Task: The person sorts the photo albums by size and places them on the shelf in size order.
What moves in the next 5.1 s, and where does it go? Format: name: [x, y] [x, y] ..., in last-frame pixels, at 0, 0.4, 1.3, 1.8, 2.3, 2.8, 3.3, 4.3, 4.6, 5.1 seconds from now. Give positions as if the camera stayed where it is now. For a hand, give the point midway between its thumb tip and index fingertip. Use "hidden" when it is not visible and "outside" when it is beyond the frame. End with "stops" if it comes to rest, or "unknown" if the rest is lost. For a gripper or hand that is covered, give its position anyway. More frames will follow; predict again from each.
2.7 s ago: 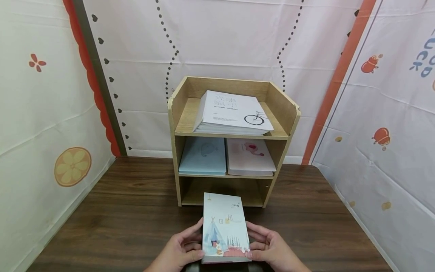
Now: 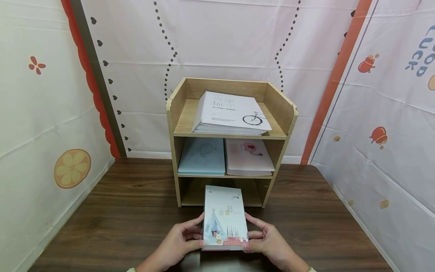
left hand: [202, 229] [203, 227] [205, 226] [205, 225] [205, 224] [205, 222] stops

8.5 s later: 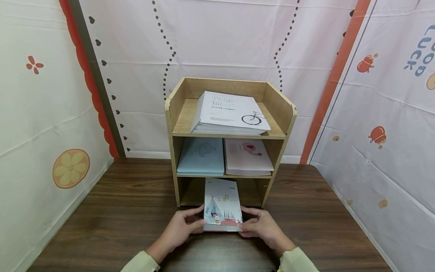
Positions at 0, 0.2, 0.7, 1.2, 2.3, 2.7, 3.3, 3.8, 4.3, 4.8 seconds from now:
stack of small photo albums with tent cover: [222, 204] [222, 203] [222, 203] [222, 202] [222, 199] [222, 198] stops
left hand: [203, 214] [203, 215] [203, 213] [203, 212] [203, 208] [203, 206] [203, 205] [203, 204] stops
right hand: [237, 219] [237, 219] [237, 218] [237, 217] [236, 212] [236, 211] [235, 209] [235, 208] stops

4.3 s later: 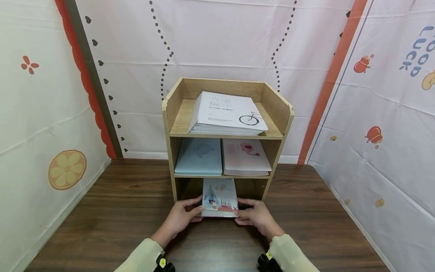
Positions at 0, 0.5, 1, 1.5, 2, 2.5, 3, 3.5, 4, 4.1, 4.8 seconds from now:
left hand: [201, 203] [200, 201] [200, 200] [200, 199] [200, 198] [200, 197] stops

